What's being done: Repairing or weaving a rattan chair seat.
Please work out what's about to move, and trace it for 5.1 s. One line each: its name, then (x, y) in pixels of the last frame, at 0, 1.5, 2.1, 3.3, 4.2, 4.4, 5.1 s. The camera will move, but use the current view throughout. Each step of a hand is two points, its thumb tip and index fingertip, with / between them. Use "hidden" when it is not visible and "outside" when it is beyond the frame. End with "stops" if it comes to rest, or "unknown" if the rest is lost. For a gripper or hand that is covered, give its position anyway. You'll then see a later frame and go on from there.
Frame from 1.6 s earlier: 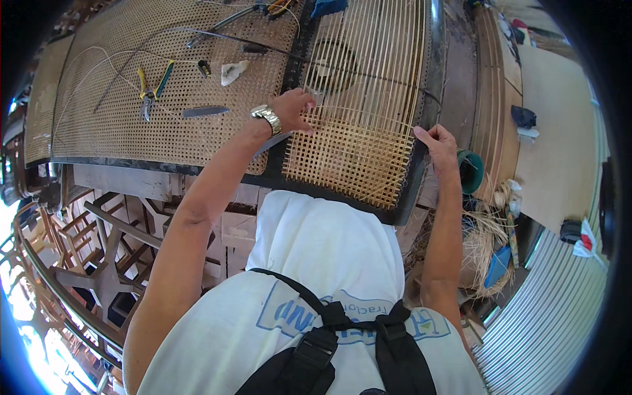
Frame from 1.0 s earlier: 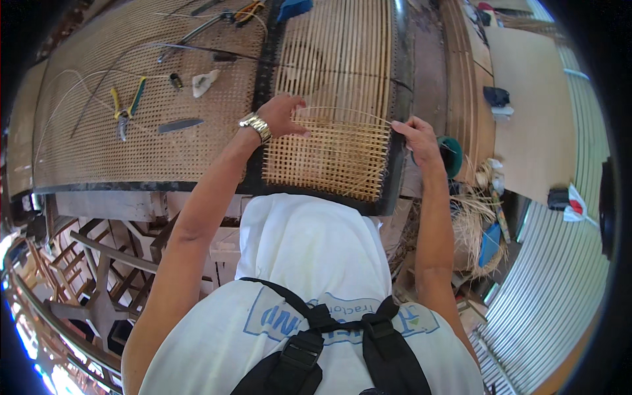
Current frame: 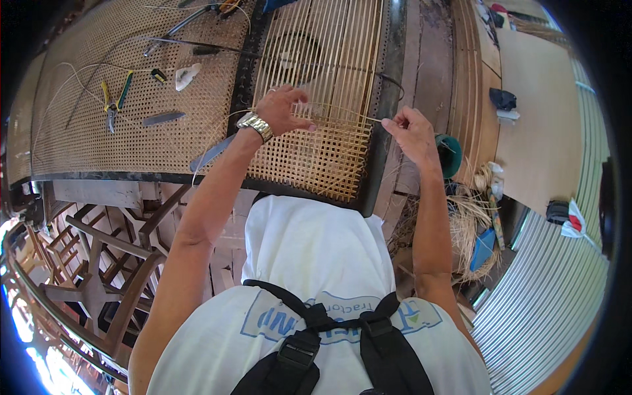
thin light rattan strand: (321, 105) (367, 120) (304, 109) stops
long dark flexible rod: (291, 61) (291, 61) (293, 63) (322, 108) (307, 105) (305, 105) (302, 102)
left hand: (312, 129)/(303, 102) (364, 143)/(354, 113) (227, 65)/(232, 44) (214, 99)/(209, 94) (263, 182)/(262, 177) (258, 182)/(258, 177) (266, 208)/(261, 204)
right hand: (388, 121)/(399, 124) (464, 163)/(468, 172) (390, 83)/(403, 79) (465, 146)/(474, 145) (402, 134)/(404, 126) (406, 130)/(407, 117) (394, 110)/(407, 95)

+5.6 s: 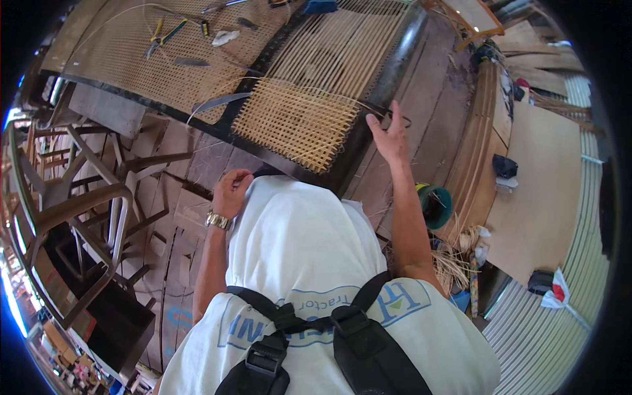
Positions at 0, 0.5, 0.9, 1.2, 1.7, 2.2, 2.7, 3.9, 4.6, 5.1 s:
thin light rattan strand: (301, 88) (308, 87) (305, 88) (307, 87) (316, 95) (282, 71) stops
silver table knife: (220, 101) (220, 101) (220, 101) (220, 101) (220, 101) (212, 110) (196, 114) (310, 49) (298, 57) (327, 45)
left hand: (250, 178)/(248, 173) (245, 182)/(243, 178) (236, 187)/(235, 184) (241, 177)/(239, 174) (218, 104)/(216, 100) (203, 104)/(207, 101) (155, 85)/(155, 73) (254, 80)/(258, 74) (250, 83)/(259, 79) (249, 83)/(259, 79)
right hand: (371, 116)/(395, 101) (371, 103)/(384, 106) (365, 101)/(376, 115) (370, 105)/(379, 117) (435, 143)/(443, 146) (230, 112)/(233, 100) (217, 113)/(218, 108) (320, 61)/(321, 62) (319, 54)/(319, 59) (330, 64)/(330, 67)

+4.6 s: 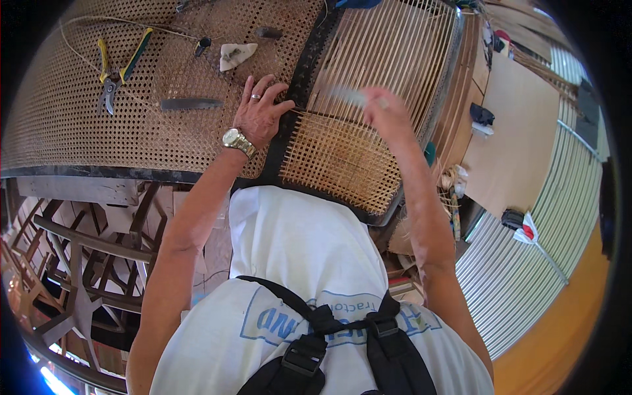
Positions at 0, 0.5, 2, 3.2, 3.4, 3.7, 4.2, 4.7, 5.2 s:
silver table knife: (355, 97) (387, 84) (439, 137) (443, 177) (473, 142) (438, 146) (425, 154) (412, 112) (379, 123)
right hand: (377, 93)/(370, 90) (387, 104)/(380, 100) (441, 152)/(437, 148) (450, 188)/(454, 178) (477, 162)/(475, 153) (452, 142)/(448, 137) (449, 140)/(446, 129) (408, 129)/(405, 123) (400, 119)/(396, 109)

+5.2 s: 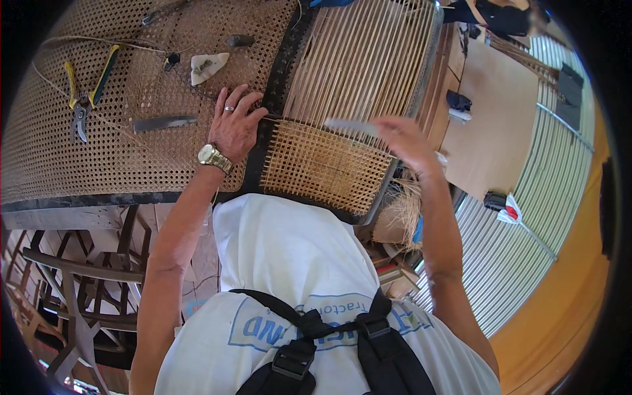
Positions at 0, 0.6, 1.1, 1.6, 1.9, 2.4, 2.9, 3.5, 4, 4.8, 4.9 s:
silver table knife: (357, 126) (359, 91) (333, 114) (318, 125) (323, 124) (355, 76) (358, 132) (401, 102) (385, 133) (395, 142) (422, 105)
left hand: (252, 118)/(264, 111) (254, 120)/(264, 112) (255, 120)/(264, 112) (257, 120)/(264, 113) (265, 120)/(265, 114) (260, 118)/(265, 113) stops
right hand: (379, 120)/(374, 109) (367, 111)/(363, 103) (344, 117)/(338, 108) (345, 107)/(339, 102) (353, 99)/(350, 94) (358, 102)/(353, 98) (377, 116)/(373, 116) (401, 123)/(398, 122) (397, 137)/(394, 135) (402, 140)/(400, 137) (412, 132)/(411, 130)

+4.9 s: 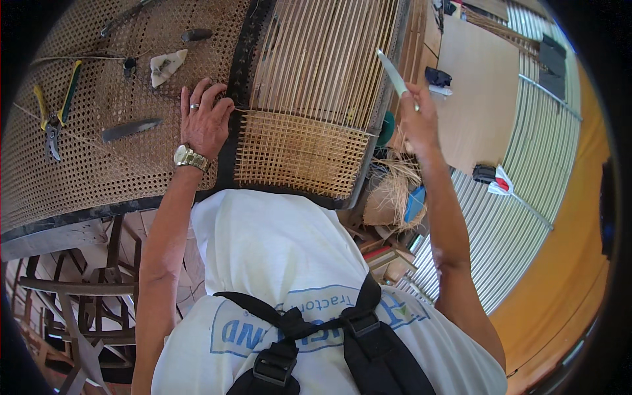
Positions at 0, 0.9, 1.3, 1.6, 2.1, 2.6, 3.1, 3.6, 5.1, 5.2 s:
silver table knife: (396, 78) (381, 130) (391, 138) (404, 109) (368, 111) (370, 99) (162, 222) (194, 264) hidden hidden
blue hand brush: outside outside outside outside outside outside outside (268, 50) (434, 167) (413, 164)
right hand: (388, 107)/(386, 105) (401, 128)/(398, 128) (404, 146)/(400, 141) (425, 125)/(420, 123) (396, 108)/(391, 107) (386, 121)/(382, 120) (291, 32)/(291, 13) (270, 51)/(268, 52) (427, 165)/(427, 164) (400, 168)/(401, 167)

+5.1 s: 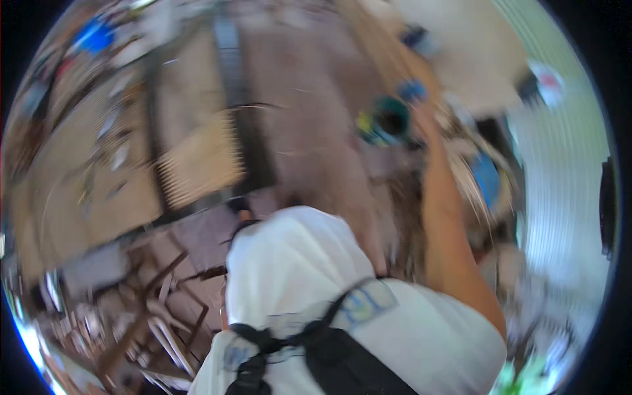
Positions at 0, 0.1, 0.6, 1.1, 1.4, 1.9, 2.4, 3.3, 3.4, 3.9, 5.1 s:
long dark flexible rod: (190, 139) (190, 139) (190, 139) (190, 139) (190, 139) (190, 139) (190, 139) (190, 139) (190, 139) (199, 137) (182, 81)
silver table knife: hidden hidden (214, 273) (182, 186) (203, 173) (200, 118) (201, 126) (172, 115) (176, 146) (279, 43) hidden
blue hand brush: (412, 92) (395, 112) hidden hidden hidden hidden hidden hidden hidden hidden hidden
left hand: (226, 276)/(232, 276) (224, 272)/(228, 271) (220, 276)/(220, 277) (176, 183)/(200, 167) (168, 173)/(189, 165) (131, 183)/(135, 179) (165, 170)/(159, 159) (160, 164)/(160, 159) (161, 165)/(160, 159) (157, 165)/(154, 163) (110, 111)/(110, 110)
right hand: (405, 98)/(412, 100) (388, 128)/(396, 129) (370, 84)/(373, 88) (214, 195)/(209, 190) (219, 171)/(218, 169) (209, 116)/(211, 114) (203, 124)/(209, 121) (176, 117)/(183, 116) (178, 136)/(185, 134) (265, 63)/(271, 70) (242, 38)/(256, 37)

